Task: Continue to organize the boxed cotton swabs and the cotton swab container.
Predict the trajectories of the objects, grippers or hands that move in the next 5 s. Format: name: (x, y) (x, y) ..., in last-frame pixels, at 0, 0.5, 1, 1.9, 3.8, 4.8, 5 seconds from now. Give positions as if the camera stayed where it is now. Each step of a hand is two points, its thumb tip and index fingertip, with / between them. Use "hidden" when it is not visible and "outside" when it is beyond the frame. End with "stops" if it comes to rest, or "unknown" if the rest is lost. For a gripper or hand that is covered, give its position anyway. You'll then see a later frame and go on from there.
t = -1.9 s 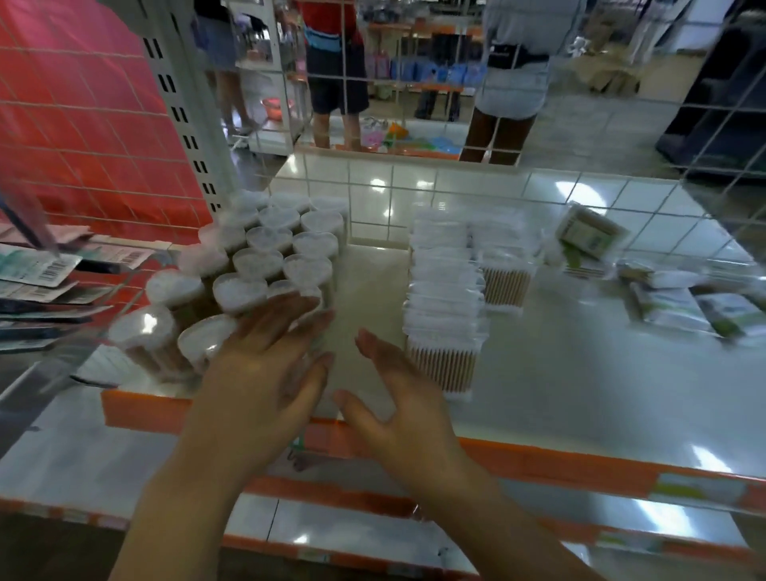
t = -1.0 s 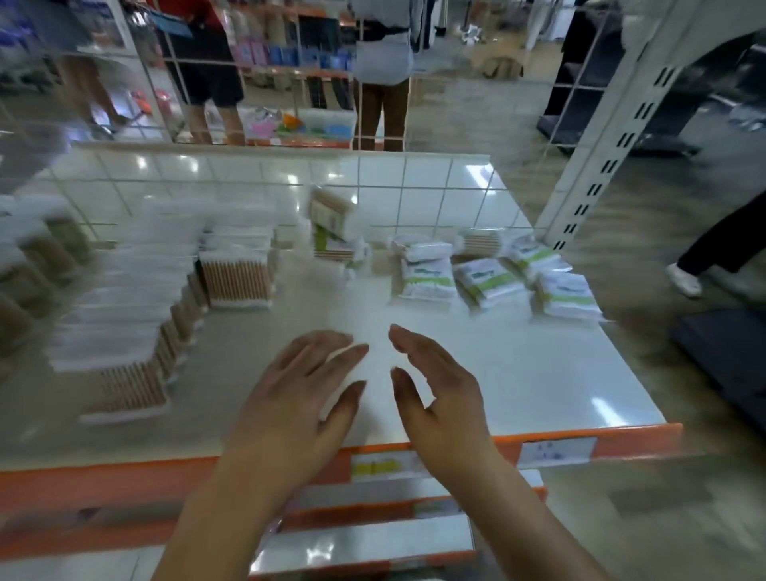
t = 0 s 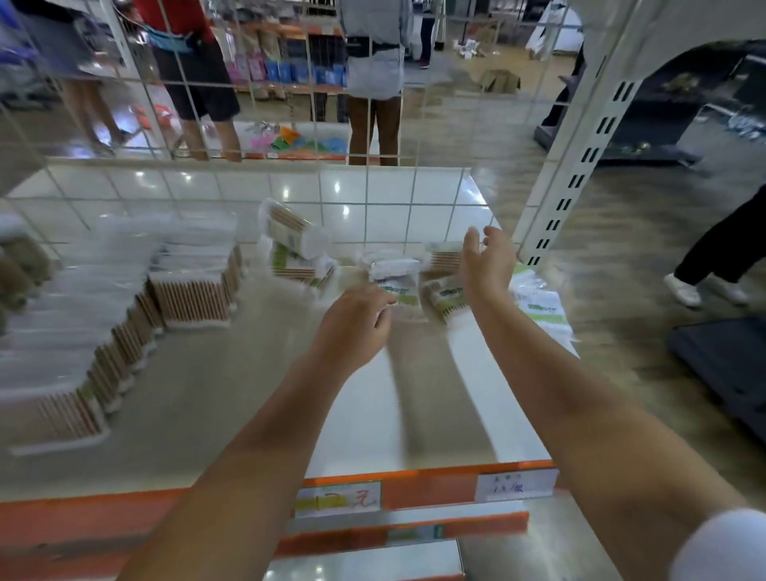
clear cotton swab container: (444, 259) (437, 255) (447, 256) (404, 278) outside (35, 257) (34, 258)
left hand: (383, 311)/(391, 307) (374, 316)/(388, 318) (373, 318)/(383, 324) (342, 319)/(354, 312) outside (54, 249)/(66, 213) (52, 249)/(64, 217)
right hand: (474, 228)/(484, 229) (444, 233)/(467, 261) (437, 248)/(462, 251) (411, 290)/(423, 240) outside (33, 241)/(38, 172) (38, 247)/(43, 179)

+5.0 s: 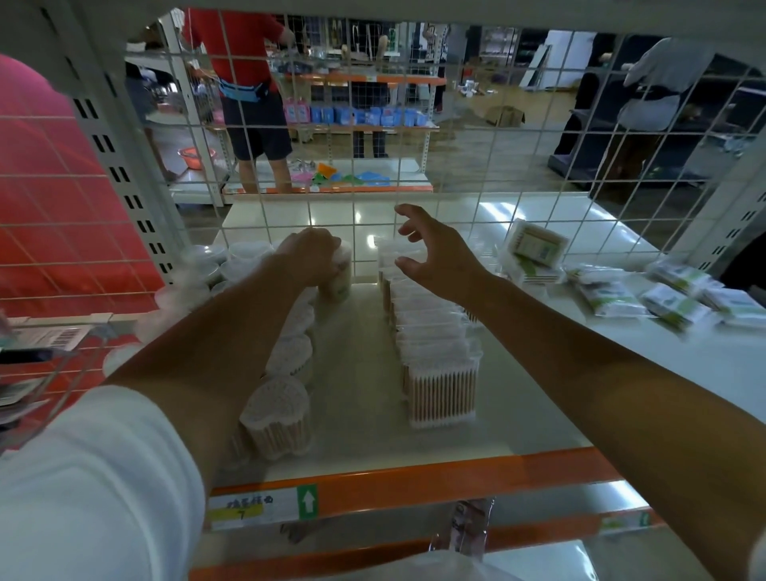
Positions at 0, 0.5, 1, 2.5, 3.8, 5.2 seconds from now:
clear cotton swab container: (537, 244) (537, 244) (537, 244) (536, 242) (581, 230) (593, 242)
left hand: (336, 267)/(333, 240) (343, 260)/(334, 238) (402, 253)/(399, 220) (534, 273)/(525, 246) (607, 251)/(558, 199) (592, 240)/(587, 207)
right hand: (392, 260)/(396, 206) (395, 263)/(398, 217) (426, 264)/(418, 236) (550, 255)/(551, 230) (600, 257)/(594, 233) (590, 273)/(590, 248)

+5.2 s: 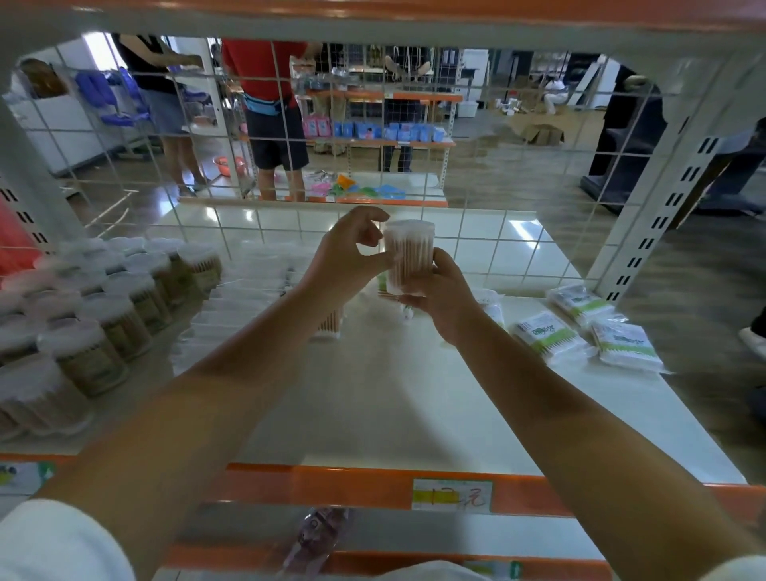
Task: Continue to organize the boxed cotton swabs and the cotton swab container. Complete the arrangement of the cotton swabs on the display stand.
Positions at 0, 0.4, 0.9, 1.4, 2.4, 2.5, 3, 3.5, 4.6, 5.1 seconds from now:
clear cotton swab container: (408, 256) (389, 261) (307, 208) (184, 232) (194, 287) (191, 286) (192, 287) (183, 288) hidden (178, 285)
left hand: (399, 254)/(391, 220) (396, 268)/(393, 217) (301, 214)/(311, 161) (182, 236)/(195, 193) (180, 280)/(201, 251) (181, 288)/(204, 272) (178, 281)/(191, 277) (179, 272)/(177, 269) (244, 264)/(250, 232) (369, 275)/(373, 242)
right hand: (396, 288)/(399, 262) (393, 300)/(384, 268) (332, 253)/(330, 201) (232, 259)/(234, 214) (187, 268)/(197, 226) (188, 271)/(196, 230) (187, 277)/(196, 239) (192, 285)/(201, 249) (271, 288)/(277, 250) (398, 302)/(393, 264)

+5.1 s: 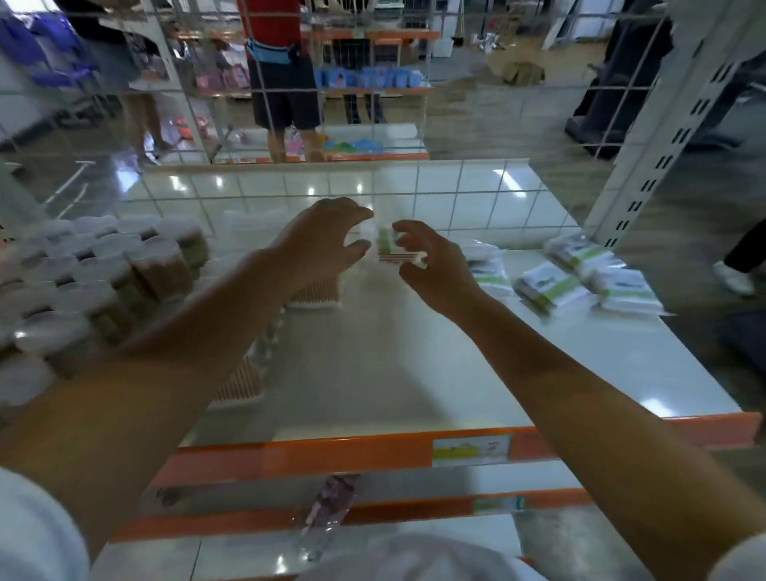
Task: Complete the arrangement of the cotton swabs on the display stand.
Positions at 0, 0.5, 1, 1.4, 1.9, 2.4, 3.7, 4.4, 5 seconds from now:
flat bag of cotton swabs: (479, 252) (479, 252) (479, 252) (465, 255) (469, 261) (500, 264) (350, 280) (315, 292) (304, 293)
left hand: (370, 239)/(370, 203) (465, 249)/(467, 219) (463, 253)/(468, 228) (450, 256)/(451, 243) (446, 264)/(450, 238) (471, 263)/(469, 234) (347, 263)/(346, 246) (303, 261)/(310, 257) (413, 277)/(418, 251)
right hand: (402, 265)/(394, 225) (497, 258)/(485, 223) (485, 259)/(472, 226) (473, 259)/(470, 242) (502, 278)/(490, 261) (512, 240)/(511, 222) (380, 277)/(374, 247) (361, 299)/(355, 279) (431, 296)/(426, 286)

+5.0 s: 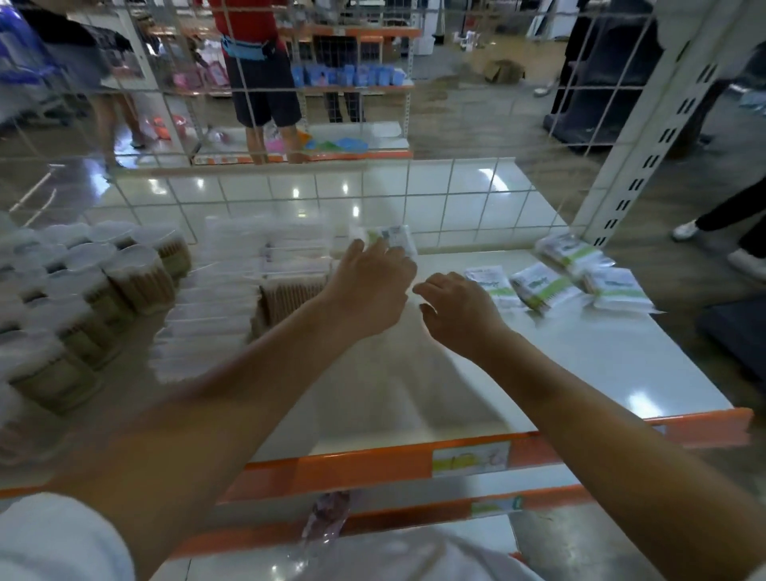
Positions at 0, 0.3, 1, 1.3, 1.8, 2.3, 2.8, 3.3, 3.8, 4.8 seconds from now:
green-labelled bag of cotton swabs: (619, 289) (619, 289) (610, 279) (598, 280) (601, 279) (600, 287) (590, 264) (527, 293) (543, 277) (530, 248)
green-labelled bag of cotton swabs: (549, 289) (549, 289) (566, 283) (563, 282) (559, 280) (547, 281) hidden hidden hidden hidden
left hand: (408, 283)/(412, 256) (476, 298)/(470, 279) (572, 283)/(563, 275) (579, 282)/(570, 271) (568, 297)/(554, 289) (541, 306)/(546, 291) (573, 294)/(557, 257) (528, 270)/(527, 240) (525, 274)/(525, 271) (521, 275)/(528, 262)
right hand: (425, 301)/(420, 290) (510, 316)/(506, 314) (614, 277)/(612, 272) (603, 279)/(607, 266) (606, 278)/(616, 267) (610, 290)/(631, 252) (596, 267)/(611, 241) (562, 278)/(579, 242) (550, 269)/(570, 248) (521, 250)/(511, 263)

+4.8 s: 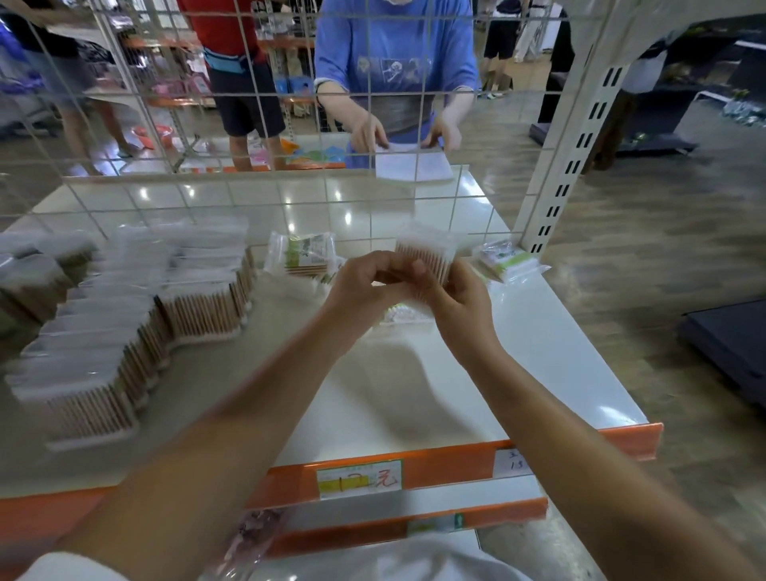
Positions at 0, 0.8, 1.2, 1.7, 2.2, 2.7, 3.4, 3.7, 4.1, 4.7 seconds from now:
green-labelled bag of cotton swabs: (423, 256) (301, 272) (218, 291) (210, 293) (209, 321) (205, 325) stops
left hand: (420, 284)/(422, 271) (249, 266)/(250, 255) (128, 284)/(140, 274) (113, 314)/(130, 302) (102, 312)/(129, 317) (109, 314)/(133, 312) (132, 294)/(145, 283) (203, 259)/(217, 250) (250, 238)/(259, 232) (247, 236)/(261, 219)
right hand: (414, 258)/(414, 271) (303, 277)/(318, 243) (214, 290)/(229, 262) (204, 298)/(226, 254) (209, 325)/(202, 291) (214, 308)/(202, 284) (227, 307)/(218, 274) (269, 259)/(265, 242) (303, 238)/(289, 218) (303, 265)/(296, 235)

